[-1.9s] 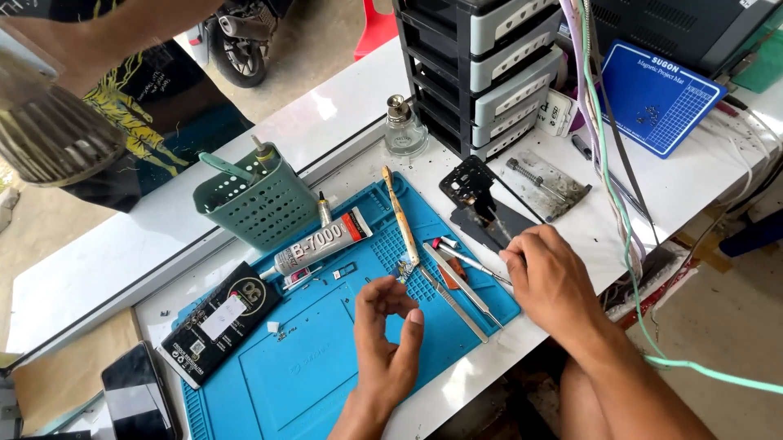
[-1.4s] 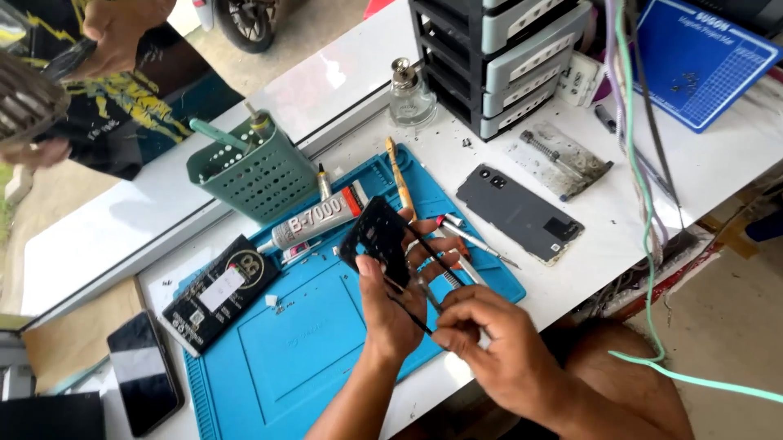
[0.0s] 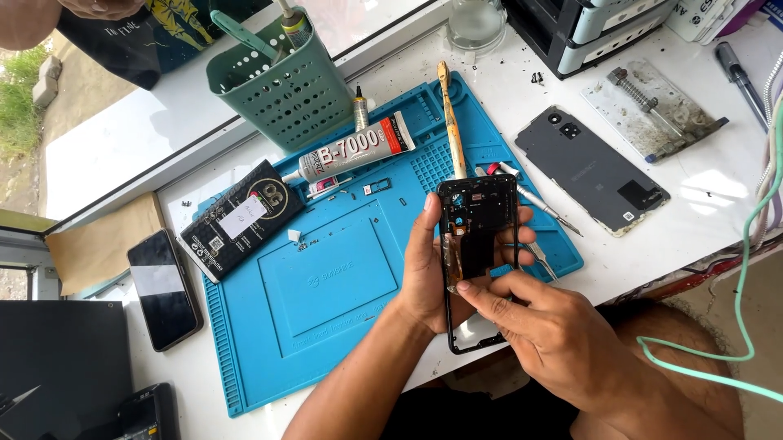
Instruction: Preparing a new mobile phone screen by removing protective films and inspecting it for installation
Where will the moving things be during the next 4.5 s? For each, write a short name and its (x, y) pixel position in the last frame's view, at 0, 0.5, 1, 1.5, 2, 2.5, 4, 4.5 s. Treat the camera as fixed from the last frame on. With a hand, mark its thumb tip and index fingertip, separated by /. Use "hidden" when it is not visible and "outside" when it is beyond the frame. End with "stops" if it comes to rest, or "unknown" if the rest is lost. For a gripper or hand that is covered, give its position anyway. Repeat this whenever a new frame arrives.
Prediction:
black phone midframe: (480, 260) (479, 265) (482, 267) (475, 264) (475, 263) (463, 252) (465, 247) (470, 232)
slim metal pry tool: (458, 290) (458, 284) (460, 277) (462, 274) (458, 279) (476, 267) (512, 274) (496, 284)
left hand: (429, 195)/(528, 216) (432, 196)/(523, 212) (439, 199)/(519, 209) (429, 195)/(518, 203) (430, 196)/(520, 205) (405, 192)/(506, 196) (406, 202)/(504, 190) (418, 216)/(496, 193)
right hand: (496, 309)/(460, 281) (494, 300)/(466, 273) (500, 294)/(465, 271) (503, 292)/(469, 265) (493, 298)/(463, 274) (512, 291)/(484, 260) (475, 305)/(488, 263) (475, 280)/(480, 276)

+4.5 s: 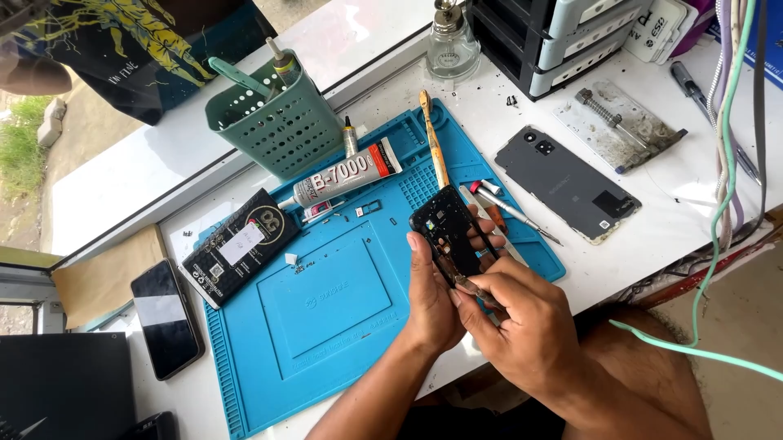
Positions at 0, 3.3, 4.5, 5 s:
black phone midframe: (458, 247) (563, 187) stops
smartphone with printed screen film: hidden outside (427, 247) (463, 278)
slim metal pry tool: (481, 295) (601, 167) (589, 199) (589, 199)
left hand: (405, 234)/(476, 209) outside (407, 293)/(487, 261) (428, 252)/(425, 212)
right hand: (461, 291)/(465, 288) (556, 231)/(617, 161) (517, 201)/(463, 197) (549, 261)/(423, 197)

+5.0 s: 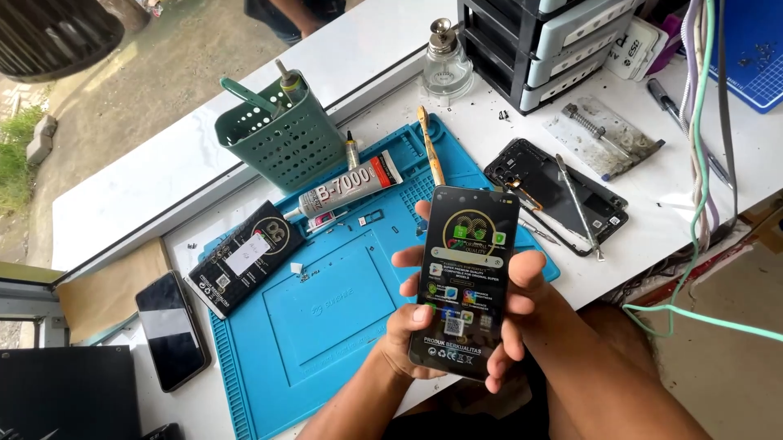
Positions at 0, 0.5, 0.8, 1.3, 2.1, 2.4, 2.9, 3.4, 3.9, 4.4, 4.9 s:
smartphone with printed screen film: (464, 282) (472, 285) (462, 282) (391, 243) (388, 259) (381, 261) (394, 267) (403, 271) stops
left hand: (429, 260)/(426, 221) (373, 272)/(521, 272) (380, 254)/(489, 257) (348, 240)/(420, 216) (324, 252)/(405, 212) (322, 249)/(406, 216) (336, 243)/(427, 224) (346, 244)/(438, 230) stops
right hand: (543, 264)/(425, 207) (536, 287)/(425, 242) (514, 274)/(417, 229) (418, 332)/(448, 220) (408, 331)/(448, 237) (393, 348)/(435, 249) (443, 363)/(442, 289) (444, 348)/(454, 282) (439, 380)/(433, 303) (431, 404)/(409, 317) (423, 399)/(406, 317)

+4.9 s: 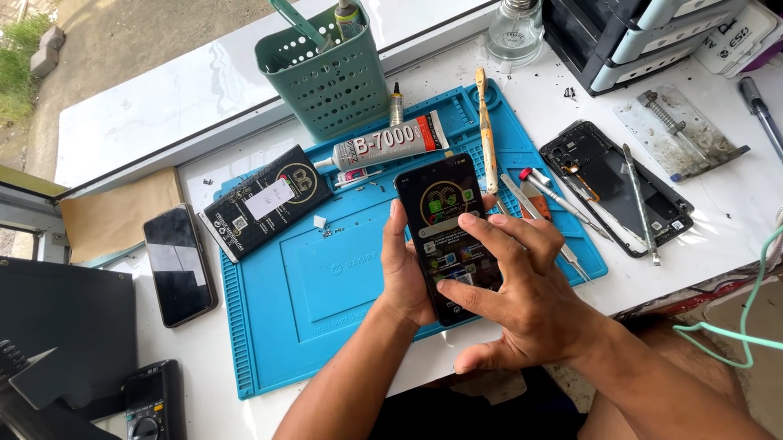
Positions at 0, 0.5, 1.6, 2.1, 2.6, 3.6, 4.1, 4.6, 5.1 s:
smartphone with printed screen film: (450, 240) (449, 240) (445, 240) (467, 251) (472, 252) (466, 252) stops
left hand: (393, 202)/(486, 198) (392, 203)/(487, 200) (387, 202)/(483, 199) (415, 208)/(493, 207) (422, 206)/(499, 214) (414, 207)/(503, 213) stops
right hand: (461, 379)/(444, 289) (454, 369)/(444, 288) (457, 385)/(448, 312) (453, 335)/(437, 252) (449, 288)/(438, 201) (466, 319)/(454, 232) (466, 344)/(454, 249) (473, 324)/(467, 226) (478, 337)/(468, 233)

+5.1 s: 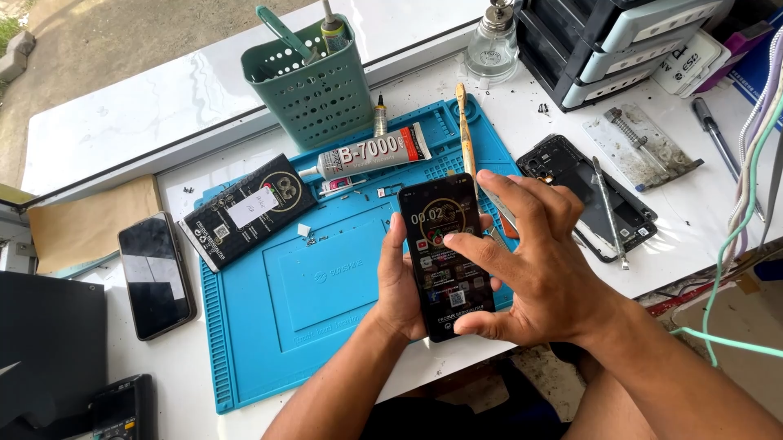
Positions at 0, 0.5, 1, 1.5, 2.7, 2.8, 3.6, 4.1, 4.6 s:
left hand: (396, 212)/(483, 218) (398, 214)/(482, 222) (401, 216)/(479, 221) (402, 216)/(479, 220) (409, 219)/(493, 236) (407, 218)/(492, 230) (407, 217)/(478, 223) (406, 217)/(476, 225) (392, 215)/(478, 218)
right hand: (461, 337)/(450, 238) (446, 347)/(430, 255) (442, 339)/(429, 251) (441, 338)/(428, 250) (448, 298)/(441, 202) (451, 309)/(442, 211) (444, 334)/(435, 252) (442, 335)/(433, 253) (442, 373)/(434, 295)

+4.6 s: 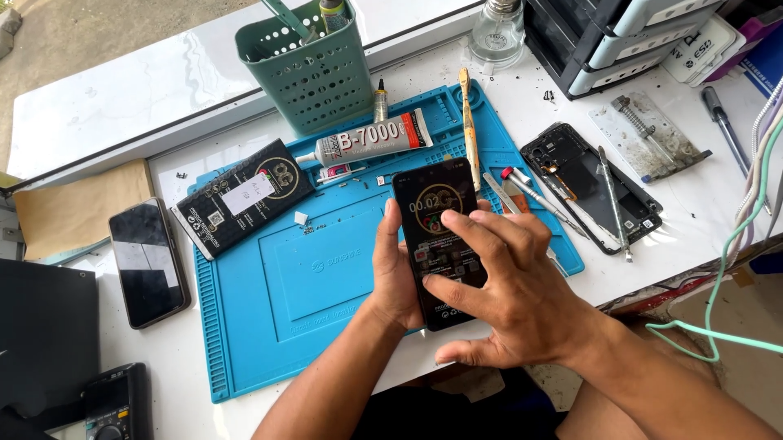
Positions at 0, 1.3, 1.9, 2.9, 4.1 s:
smartphone with printed screen film: (442, 244) (434, 237) stops
left hand: (390, 201)/(478, 206) (377, 196)/(471, 196) (380, 197)/(457, 200) (374, 196)/(466, 194) (370, 196)/(457, 195)
right hand: (439, 363)/(432, 284) (463, 322)/(468, 245) (419, 323)/(416, 236) (444, 329)/(443, 246) (419, 341)/(415, 257)

